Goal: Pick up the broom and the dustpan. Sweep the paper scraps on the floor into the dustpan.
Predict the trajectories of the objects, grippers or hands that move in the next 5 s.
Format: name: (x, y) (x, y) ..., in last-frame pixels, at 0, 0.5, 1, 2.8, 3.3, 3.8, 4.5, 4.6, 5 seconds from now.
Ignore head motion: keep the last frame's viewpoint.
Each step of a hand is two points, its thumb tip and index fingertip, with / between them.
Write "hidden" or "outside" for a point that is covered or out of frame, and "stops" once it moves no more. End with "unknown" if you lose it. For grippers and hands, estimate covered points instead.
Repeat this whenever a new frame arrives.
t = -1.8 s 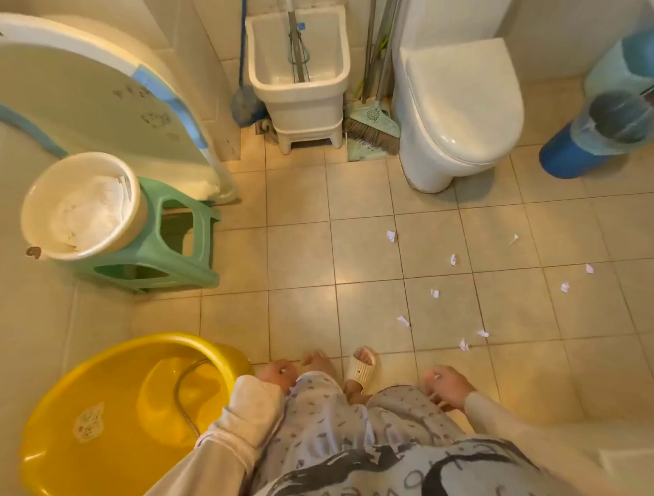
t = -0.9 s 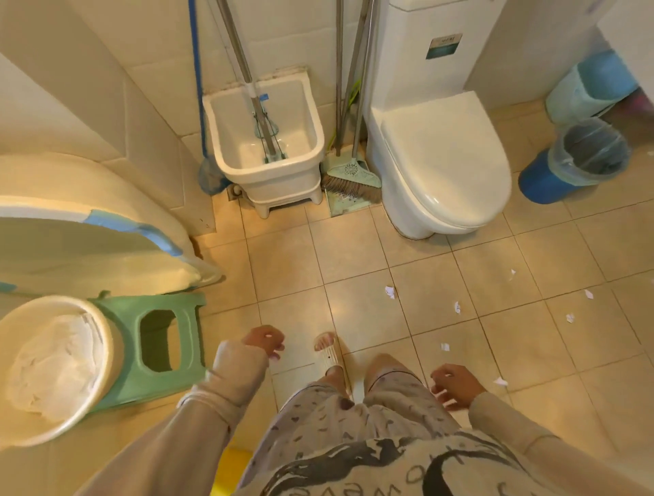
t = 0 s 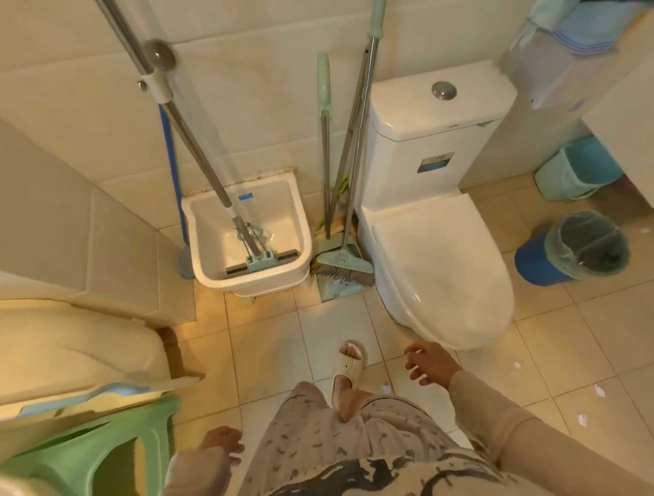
green broom with metal handle: (360, 148) (360, 148) (360, 148) (383, 224) (354, 279) (297, 367) outside outside outside
green long-handled dustpan: (339, 280) (339, 280) (339, 280) (351, 241) (335, 253) (291, 316) (273, 434) (270, 432) (288, 398)
left hand: (237, 440)/(242, 447) (275, 316)/(278, 320) (303, 128)/(306, 134) (365, 192)/(363, 196) (358, 222)/(361, 218) (326, 304)/(336, 282) (297, 380)/(312, 354) (301, 375)/(311, 349) (313, 363)/(318, 337)
right hand: (409, 356)/(403, 355) (403, 330)/(398, 330) (364, 164)/(361, 166) (390, 222)/(389, 217) (364, 283)/(364, 281) (318, 371)/(305, 366) outside outside outside

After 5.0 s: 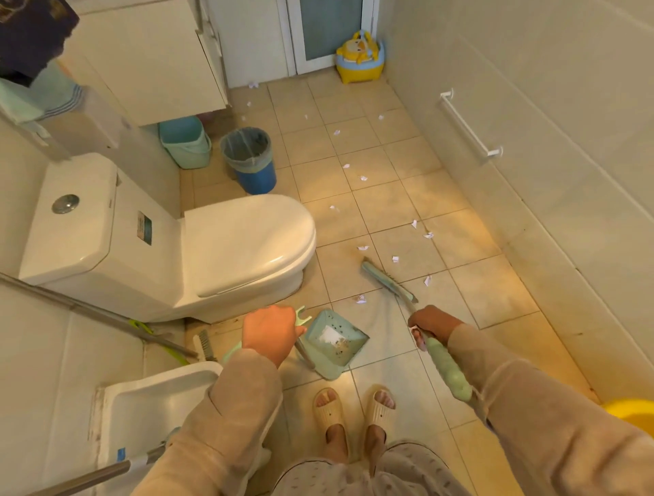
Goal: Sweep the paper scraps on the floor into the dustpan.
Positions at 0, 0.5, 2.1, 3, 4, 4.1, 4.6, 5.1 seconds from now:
green broom with metal handle: (411, 305) (397, 336) (521, 271) (524, 265) (552, 235) (549, 232) (529, 248) (508, 261)
green long-handled dustpan: (331, 344) (330, 334) (426, 273) (420, 272) (450, 261) (450, 263) (448, 263) (443, 261)
white paper scrap: (427, 280) (427, 280) (427, 280) (409, 280) hidden hidden hidden hidden
left hand: (303, 320)/(283, 319) (299, 315)/(283, 312) (416, 240)/(401, 241) (411, 232)/(399, 233) (431, 229)/(414, 229) (431, 230)/(413, 231) (432, 235)/(416, 237) (428, 232)/(412, 232)
right hand: (415, 328)/(414, 325) (412, 369)/(413, 368) (525, 301)/(529, 293) (545, 296)/(556, 288) (579, 253)/(596, 238) (577, 246)/(594, 233) (557, 269)/(562, 266) (532, 281)/(535, 281)

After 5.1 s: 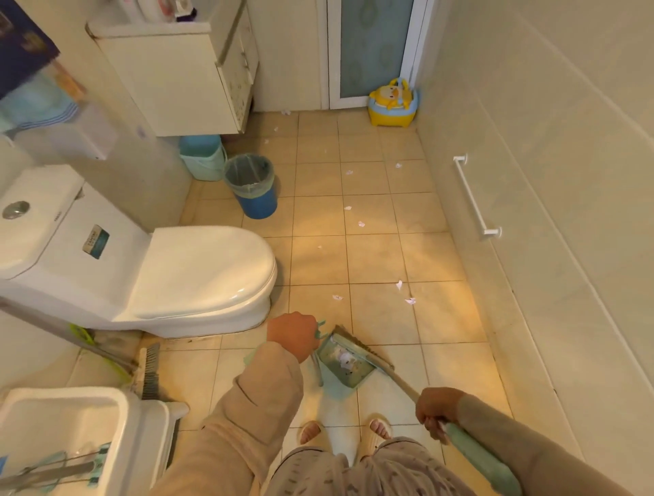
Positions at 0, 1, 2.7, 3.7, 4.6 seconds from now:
green broom with metal handle: (407, 389) (368, 324) (484, 310) (474, 277) (441, 313)
green long-handled dustpan: (344, 362) (308, 311) (392, 290) (379, 276) (370, 271)
left hand: (316, 332)/(306, 326) (274, 289)/(267, 289) (360, 254)/(349, 248) (345, 243)/(334, 240) (347, 236)/(338, 232)
right hand: (429, 422)/(427, 425) (382, 347)/(384, 346) (491, 339)/(494, 333) (486, 298)/(490, 291) (456, 342)/(458, 333)

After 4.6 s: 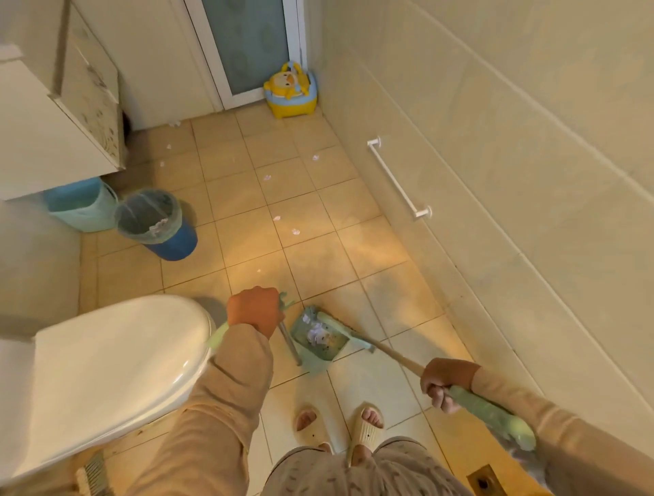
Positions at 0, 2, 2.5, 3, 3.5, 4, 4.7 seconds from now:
green broom with metal handle: (407, 363) (292, 191) (305, 213) (301, 211) (314, 227) (320, 215) (346, 153)
green long-handled dustpan: (318, 339) (253, 245) (249, 247) (248, 257) (242, 265) (250, 252) (279, 189)
small white paper scrap: (259, 270) (259, 270) (240, 222) (238, 232) hidden hidden hidden
left hand: (279, 306)/(267, 301) (207, 255)/(193, 267) (201, 256)/(187, 265) (201, 255)/(188, 263) (201, 258)/(191, 262) (216, 248)/(204, 255) (243, 181)/(229, 185)
right hand: (431, 391)/(431, 389) (303, 202)/(308, 199) (325, 214)/(324, 209) (323, 220)/(321, 215) (340, 230)/(335, 221) (343, 225)/(339, 216) (362, 166)/(362, 157)

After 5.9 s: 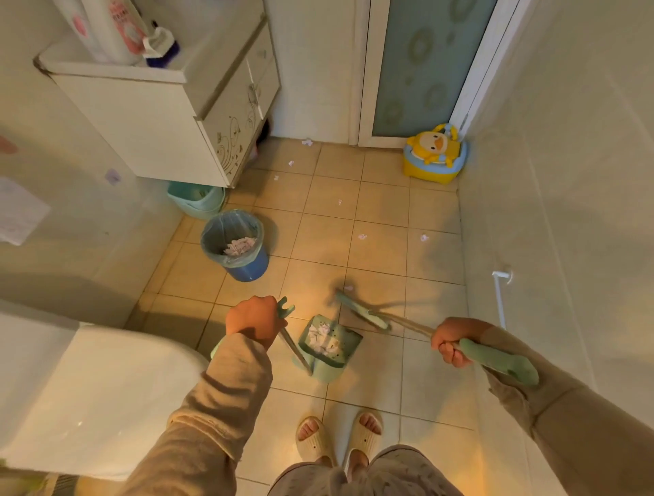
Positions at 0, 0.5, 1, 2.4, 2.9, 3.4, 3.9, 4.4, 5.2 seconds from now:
green broom with metal handle: (419, 328) (396, 289) (385, 345) (474, 274) (495, 223) (496, 186) (479, 167) (477, 189) (469, 157)
green long-handled dustpan: (328, 346) (315, 324) (303, 326) (388, 244) (417, 195) (415, 169) (419, 160) (419, 159) (413, 160)
left hand: (284, 314)/(269, 309) (279, 305)/(265, 300) (274, 300)/(264, 295) (351, 212)/(334, 209) (387, 169)/(375, 169) (397, 150)/(387, 148) (397, 139)/(386, 138) (400, 136)/(389, 134) (391, 147)/(381, 149)
right hand: (438, 348)/(444, 353) (400, 311)/(404, 315) (406, 372)/(404, 375) (487, 303)/(496, 294) (505, 251)/(514, 240) (502, 206)/(507, 195) (480, 183)/(483, 174) (490, 209)/(495, 198) (485, 176)/(491, 161)

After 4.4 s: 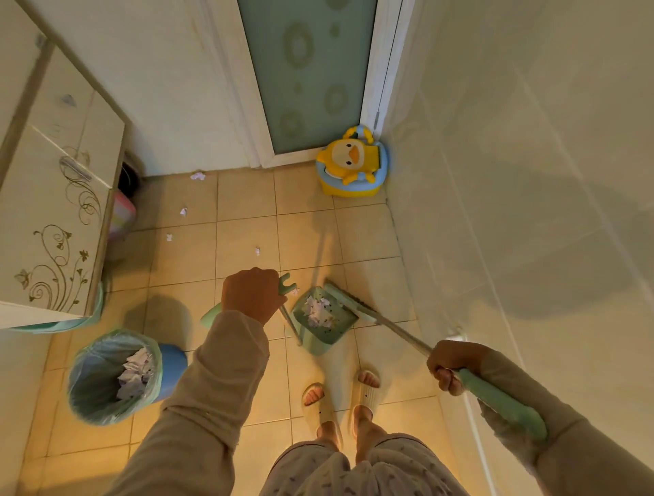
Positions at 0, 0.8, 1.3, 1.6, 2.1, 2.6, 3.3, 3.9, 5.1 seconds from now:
green broom with metal handle: (414, 342) (394, 288) (370, 245) (347, 258) (353, 301) (345, 293) (312, 198) (286, 180) (272, 152)
green long-handled dustpan: (323, 317) (314, 326) (323, 325) (302, 363) (289, 374) (278, 379) (251, 272) (239, 241) (215, 214)
left hand: (286, 287)/(268, 281) (273, 316)/(262, 312) (270, 367)/(254, 374) (256, 398)/(241, 403) (236, 393)/(216, 396) (224, 390)/(203, 394) (204, 289)/(186, 295) (194, 256)/(178, 267) (173, 226)/(156, 238)
right hand: (438, 373)/(442, 372) (421, 312)/(425, 305) (390, 249)/(394, 249) (357, 263)/(364, 261) (375, 298)/(379, 299) (370, 294)/(372, 289) (331, 204)/(331, 195) (308, 184)/(305, 180) (297, 156)/(293, 143)

